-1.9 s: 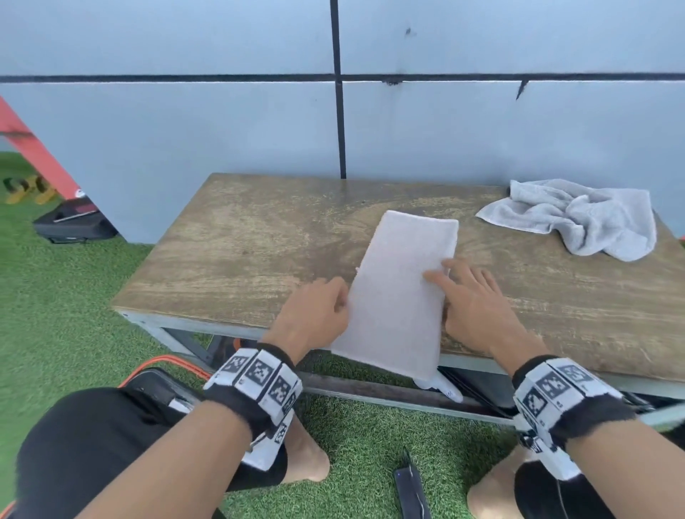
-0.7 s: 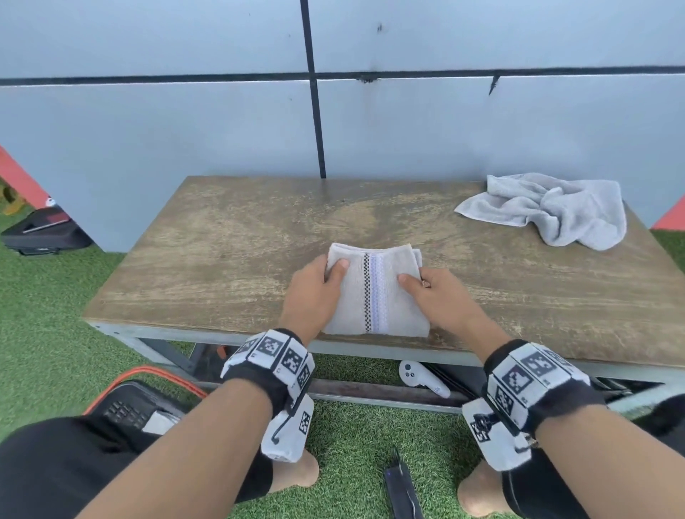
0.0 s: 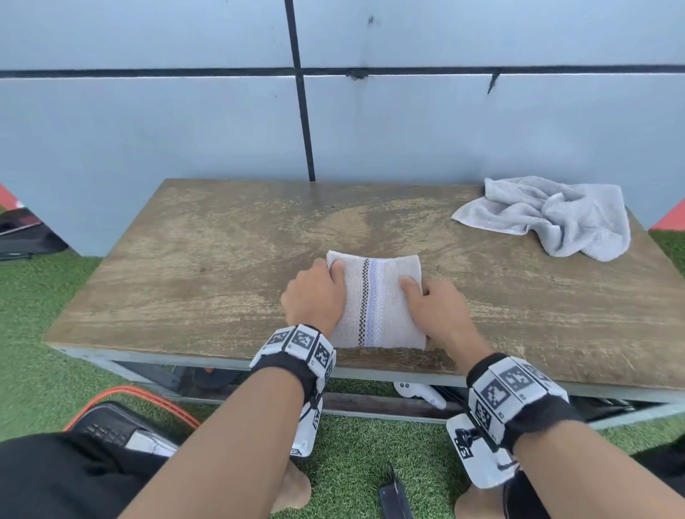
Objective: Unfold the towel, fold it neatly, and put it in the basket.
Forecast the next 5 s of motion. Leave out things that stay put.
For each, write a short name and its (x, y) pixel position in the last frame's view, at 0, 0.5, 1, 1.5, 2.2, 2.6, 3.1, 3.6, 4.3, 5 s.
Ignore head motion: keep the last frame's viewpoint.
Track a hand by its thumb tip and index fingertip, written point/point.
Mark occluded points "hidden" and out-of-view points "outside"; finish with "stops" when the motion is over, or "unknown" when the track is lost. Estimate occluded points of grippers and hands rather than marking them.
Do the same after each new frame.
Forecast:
light grey towel with checkered stripe: (376, 302) (374, 303) (364, 302) (352, 312) (277, 304) outside outside (78, 488) (102, 487) outside
left hand: (337, 259)/(325, 280) (382, 291)/(367, 270) (368, 291)/(363, 267) (338, 302)/(291, 287) (272, 279)/(276, 245) outside outside (85, 506)/outside (90, 507)/(87, 506) (12, 346)/(28, 352)
right hand: (404, 276)/(424, 305) (393, 294)/(386, 274) (379, 291)/(373, 275) (379, 311)/(392, 285) (320, 291)/(324, 277) (79, 264)/(86, 242) outside (95, 459)/(82, 437) (137, 452)/(127, 464) (71, 337)/(65, 333)

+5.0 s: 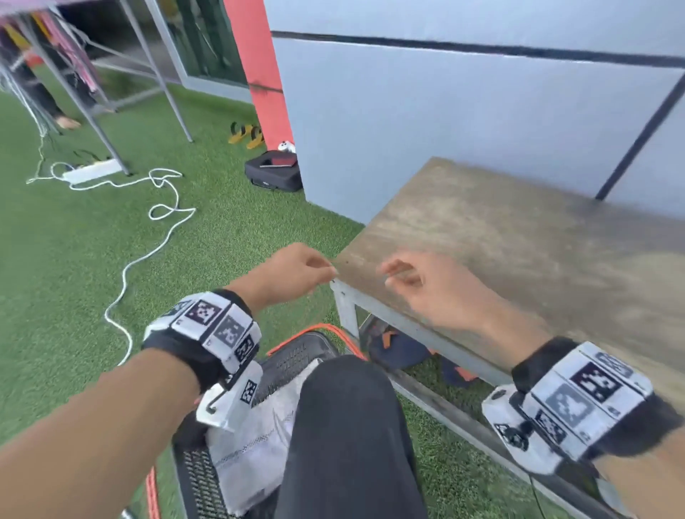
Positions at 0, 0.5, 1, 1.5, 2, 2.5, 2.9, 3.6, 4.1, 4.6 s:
left hand: (340, 267)/(339, 276) (668, 252)/(649, 263) outside outside outside outside outside outside outside outside
right hand: (387, 281)/(378, 274) outside outside outside outside outside outside outside outside outside

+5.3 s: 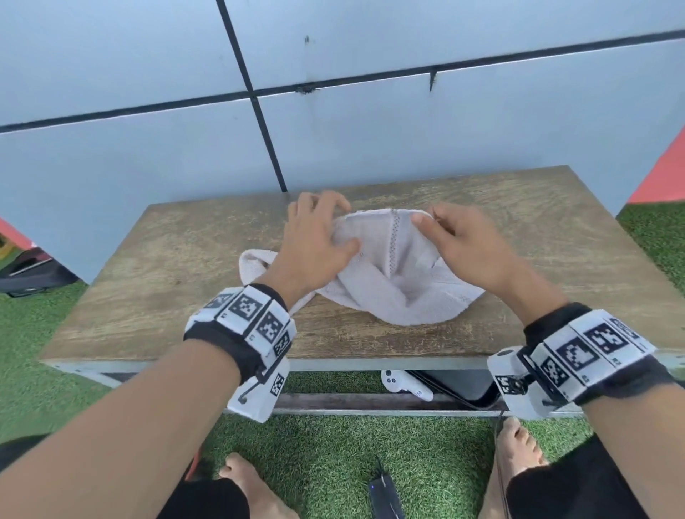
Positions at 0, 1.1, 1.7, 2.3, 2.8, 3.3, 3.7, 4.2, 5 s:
light grey towel with checkered stripe: (385, 270) (392, 270) (313, 224) (350, 318) (347, 197) (334, 112) (331, 97) (331, 125) (323, 244)
left hand: (356, 241)/(351, 213) (362, 230)/(356, 240) (211, 168)/(213, 187) (299, 300)/(294, 309) (330, 149)/(330, 155) (253, 67)/(258, 72) (245, 40)/(247, 45) (246, 95)/(247, 107) (229, 252)/(230, 267)
right hand: (416, 216)/(442, 241) (437, 183)/(432, 187) (477, 115)/(482, 126) (389, 273)/(397, 280) (364, 159)/(379, 173) (412, 42)/(411, 46) (415, 14)/(418, 22) (418, 78)/(422, 86) (443, 235)/(452, 246)

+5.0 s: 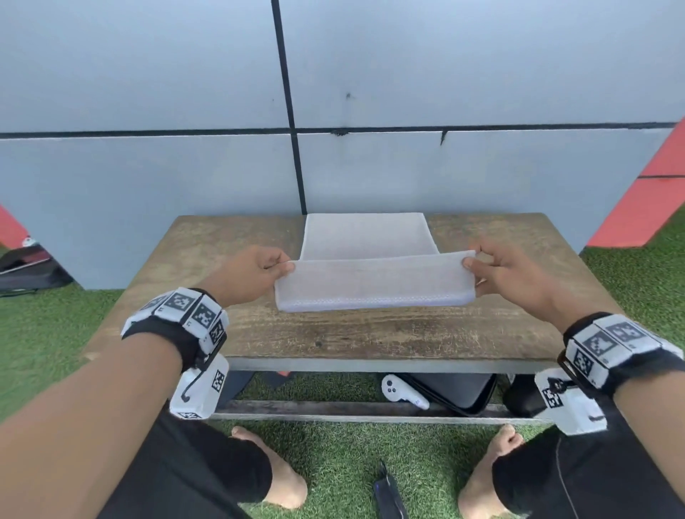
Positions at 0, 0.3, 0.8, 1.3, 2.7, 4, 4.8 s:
light grey towel with checkered stripe: (370, 263) (377, 288) (381, 285) (374, 268) (401, 303) (404, 310) (426, 232)
left hand: (291, 265)/(288, 277) (292, 306)/(293, 319) (304, 230)/(300, 241) (314, 202)/(310, 208) (424, 269)/(418, 257) (416, 272)/(415, 256) (343, 204)/(341, 202)
right hand: (466, 262)/(471, 271) (482, 292)/(469, 294) (457, 234)/(467, 239) (426, 203)/(428, 208) (421, 264)/(420, 253) (416, 258)/(415, 251) (520, 133)/(526, 135)

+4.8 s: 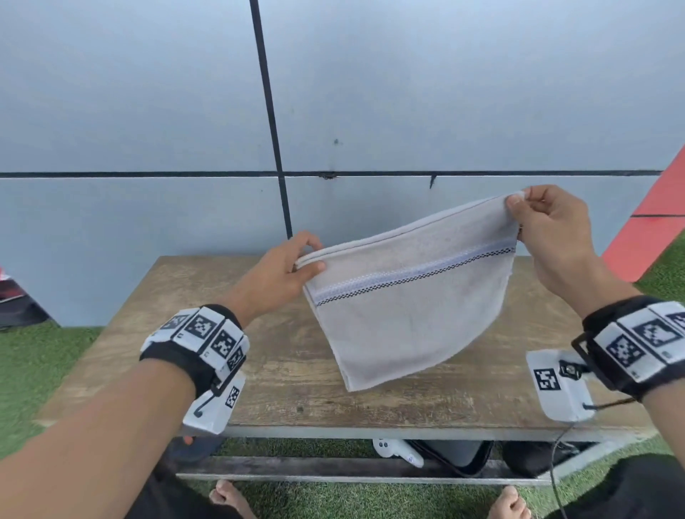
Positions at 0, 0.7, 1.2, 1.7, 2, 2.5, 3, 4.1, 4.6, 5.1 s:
light grey towel with checkered stripe: (412, 294) (429, 297) (398, 375) (397, 378) (395, 381) (391, 337) (380, 205) (360, 336) (360, 340) (360, 357)
left hand: (324, 262)/(322, 261) (318, 256)/(316, 261) (315, 317)/(312, 324) (311, 323)/(308, 328) (314, 323)/(309, 327) (301, 279)/(297, 281) (277, 191)/(273, 192) (288, 299)/(291, 301) (291, 307)/(290, 310) (276, 330)/(276, 327)
right hand: (508, 195)/(513, 197) (504, 201)/(510, 206) (459, 298)/(458, 303) (440, 298)/(446, 301) (435, 301)/(437, 305) (450, 249)/(451, 252) (479, 189)/(478, 193) (428, 299)/(435, 309) (420, 307)/(421, 304) (427, 314)/(425, 316)

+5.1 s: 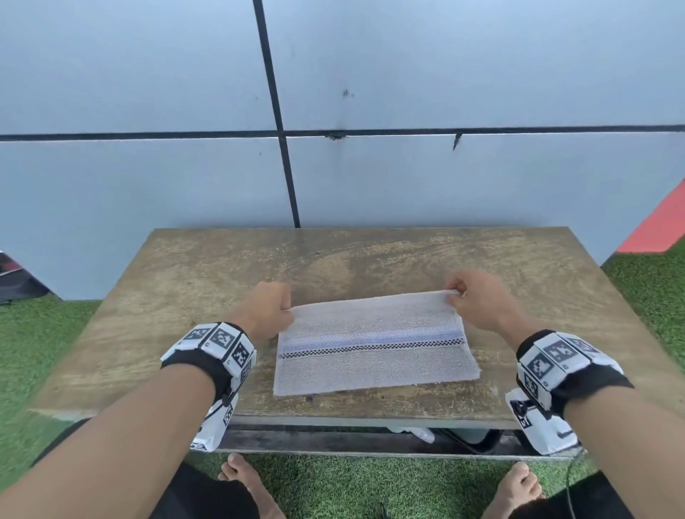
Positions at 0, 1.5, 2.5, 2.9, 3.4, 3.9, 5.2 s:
light grey towel with checkered stripe: (375, 344) (368, 333) (364, 328) (361, 331) (381, 331) (411, 326) (402, 322)
left hand: (282, 314)/(282, 311) (284, 355)/(268, 358) (323, 312)/(295, 288) (311, 319)/(268, 329) (363, 301)/(360, 303) (420, 379)/(412, 308) (405, 325)/(393, 293)
right hand: (451, 295)/(448, 298) (468, 355)/(482, 356) (413, 310)/(420, 285) (362, 343)/(371, 309) (391, 301)/(381, 315) (443, 318)/(444, 299) (411, 313)/(408, 285)

